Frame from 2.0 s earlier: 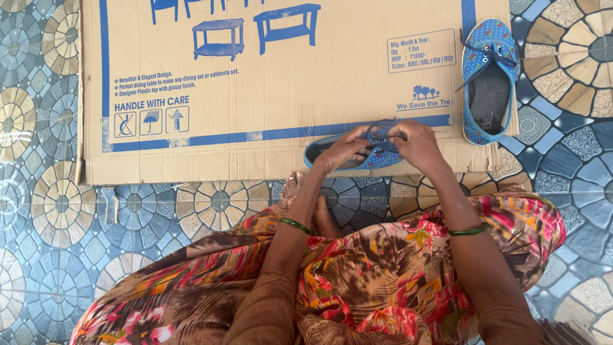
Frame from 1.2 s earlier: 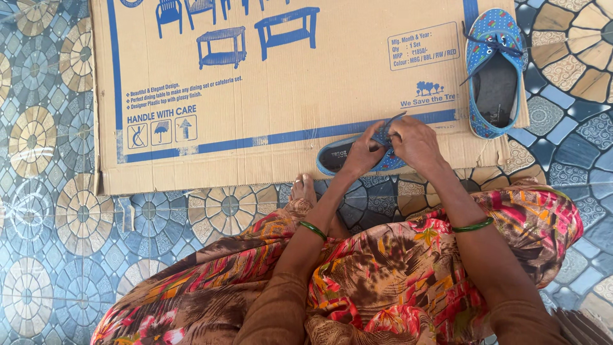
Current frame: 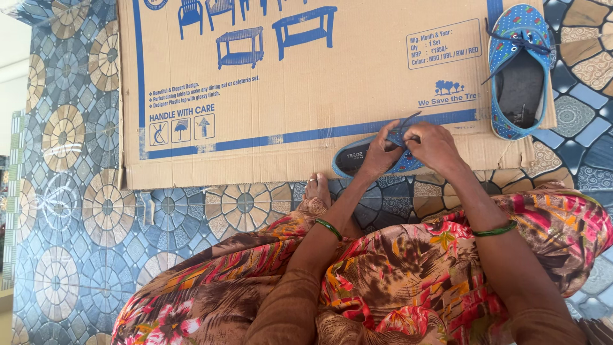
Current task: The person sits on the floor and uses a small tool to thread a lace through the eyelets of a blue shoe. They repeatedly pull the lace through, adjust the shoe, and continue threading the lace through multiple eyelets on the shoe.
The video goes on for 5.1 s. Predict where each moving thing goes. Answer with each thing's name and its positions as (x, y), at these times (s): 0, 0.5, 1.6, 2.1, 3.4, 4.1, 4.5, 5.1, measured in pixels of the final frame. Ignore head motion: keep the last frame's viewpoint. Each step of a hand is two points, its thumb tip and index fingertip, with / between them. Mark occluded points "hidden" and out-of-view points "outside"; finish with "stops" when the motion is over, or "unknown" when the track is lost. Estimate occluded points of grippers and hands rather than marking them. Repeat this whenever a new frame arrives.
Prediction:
left hand: (403, 149)/(398, 120) (398, 149)/(392, 122) (398, 152)/(399, 126) (400, 151)/(399, 125) (397, 151)/(396, 125) (384, 151)/(390, 128) (395, 150)/(397, 126) (385, 152)/(391, 131)
right hand: (409, 143)/(407, 139) (427, 133)/(428, 131) (403, 148)/(406, 144) (411, 145)/(409, 140) (404, 140)/(406, 136) (417, 132)/(418, 129) (411, 143)/(409, 138) (413, 140)/(414, 137)

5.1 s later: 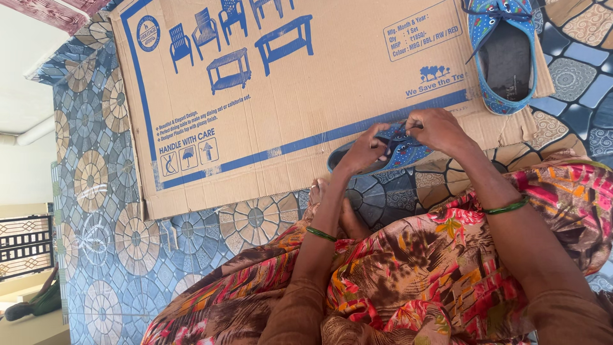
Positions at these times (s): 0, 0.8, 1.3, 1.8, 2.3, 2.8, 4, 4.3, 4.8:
blue patterned canvas shoe: (381, 153) (381, 154) (381, 153) (385, 154) (386, 151) (394, 150) (404, 157) (404, 160) (409, 163)
dark blue shoelace: (398, 135) (398, 135) (399, 135) (401, 133) (403, 135) (401, 138) (406, 161) (403, 161) (392, 145)
left hand: (385, 148)/(388, 127) (389, 147)/(386, 151) (395, 149)/(394, 146) (400, 146)/(404, 148) (398, 143)/(394, 148) (379, 156)/(379, 159) (390, 160)/(391, 163) (383, 156)/(382, 157) (374, 148)/(375, 149)
right hand: (408, 133)/(409, 129) (408, 135)/(410, 132) (405, 136)/(406, 133) (408, 133)/(406, 129) (424, 146)/(415, 118) (419, 157)/(412, 119) (410, 142)/(417, 135) (419, 140)/(419, 134) (411, 149)/(410, 150)

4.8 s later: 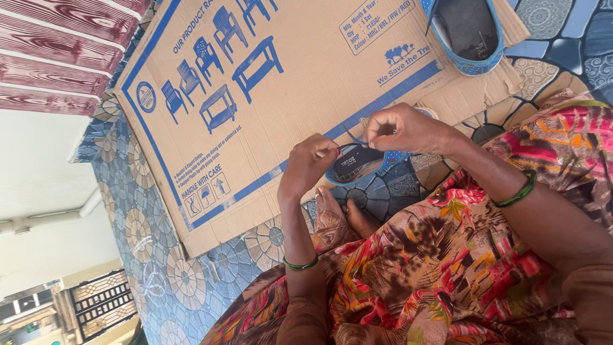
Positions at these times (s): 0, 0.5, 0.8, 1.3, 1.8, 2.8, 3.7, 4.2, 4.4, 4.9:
blue patterned canvas shoe: (375, 156) (407, 126) (399, 138) (414, 144) (350, 165) (314, 197) (391, 151) stops
dark blue shoelace: (354, 144) (418, 92) (411, 112) (442, 102) (347, 133) (295, 169) (383, 120) (401, 117) (397, 116) (383, 120)
left hand: (338, 150)/(340, 151) (366, 149)/(369, 157) (426, 181)/(421, 185) (426, 194)/(419, 195) (369, 143)/(373, 139) (280, 139)/(286, 144) (366, 128)/(369, 124) (393, 126)/(391, 120) (390, 126)/(388, 121) (354, 116)/(363, 119)
right hand: (374, 143)/(374, 143) (424, 49)/(425, 52) (423, 53)/(426, 47) (468, 38)/(476, 28) (346, 121)/(342, 119) (327, 139)/(327, 120) (391, 123)/(387, 119) (417, 103)/(412, 108) (416, 105)/(411, 108) (419, 92)/(419, 92)

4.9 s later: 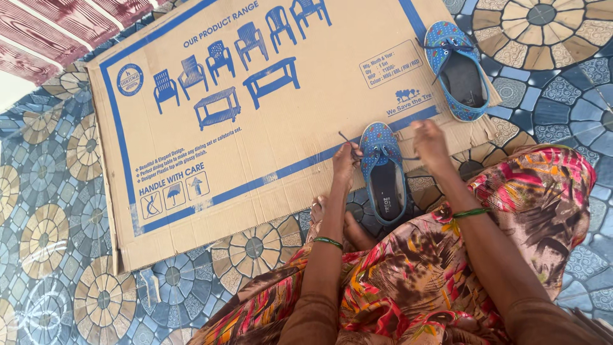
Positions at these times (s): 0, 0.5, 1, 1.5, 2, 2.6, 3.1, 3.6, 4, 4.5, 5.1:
dark blue shoelace: (377, 149) (385, 150) (385, 150) (384, 150) (380, 155) (380, 153) (380, 151) (390, 148) (376, 152) (385, 151) (385, 162)
left hand: (349, 143)/(357, 147) (361, 143)/(367, 147) (363, 143)/(369, 147) (363, 145)/(369, 149) (364, 146)/(370, 149) (363, 145)/(370, 148) (360, 141)/(367, 144) (375, 147)/(381, 141) (378, 144)/(380, 138) (375, 146)/(375, 144) (394, 180)/(383, 182)
right hand: (415, 128)/(411, 129) (398, 145)/(395, 143) (393, 145)/(392, 139) (393, 141)/(391, 129) (391, 143)/(381, 131) (389, 143)/(385, 132) (389, 145)/(387, 138) (398, 117)/(402, 110) (374, 132)/(371, 120) (393, 120)/(392, 117) (390, 146)/(394, 143)

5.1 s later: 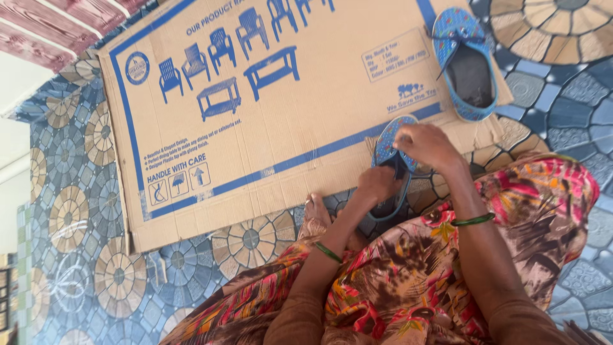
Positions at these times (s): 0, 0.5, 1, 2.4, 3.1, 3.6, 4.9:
blue patterned canvas shoe: (394, 167) (409, 165) (404, 145) (401, 125) stops
dark blue shoelace: (397, 157) (409, 138) (398, 119) (393, 106) stops
left hand: (402, 180)/(390, 180) (351, 123)/(353, 136) (284, 134)/(294, 138) (349, 197)/(347, 185) (447, 225)/(449, 214) (328, 130)/(335, 132) (393, 238)/(398, 233)
right hand: (396, 146)/(402, 142) (408, 167)/(427, 149) (403, 139)/(406, 113) (445, 172)/(436, 129) (429, 295)/(426, 284) (435, 220)/(447, 207) outside

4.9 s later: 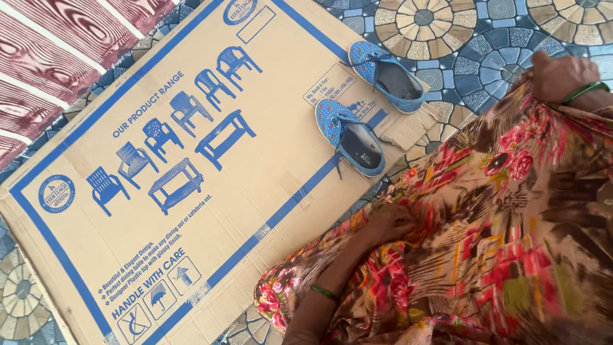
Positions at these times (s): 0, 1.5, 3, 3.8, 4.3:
blue patterned canvas shoe: (350, 138) (350, 138) (370, 183) stops
dark blue shoelace: (338, 125) (338, 125) (352, 173) (352, 177) (365, 181)
left hand: (414, 225)/(413, 221) (389, 204)/(390, 200) (347, 183)/(347, 186) (351, 179)/(353, 179) (351, 177)/(350, 180)
right hand: (526, 82)/(539, 78) (415, 149)/(414, 145) (374, 172)/(378, 168) (385, 212)/(387, 217) (416, 230)/(423, 233)

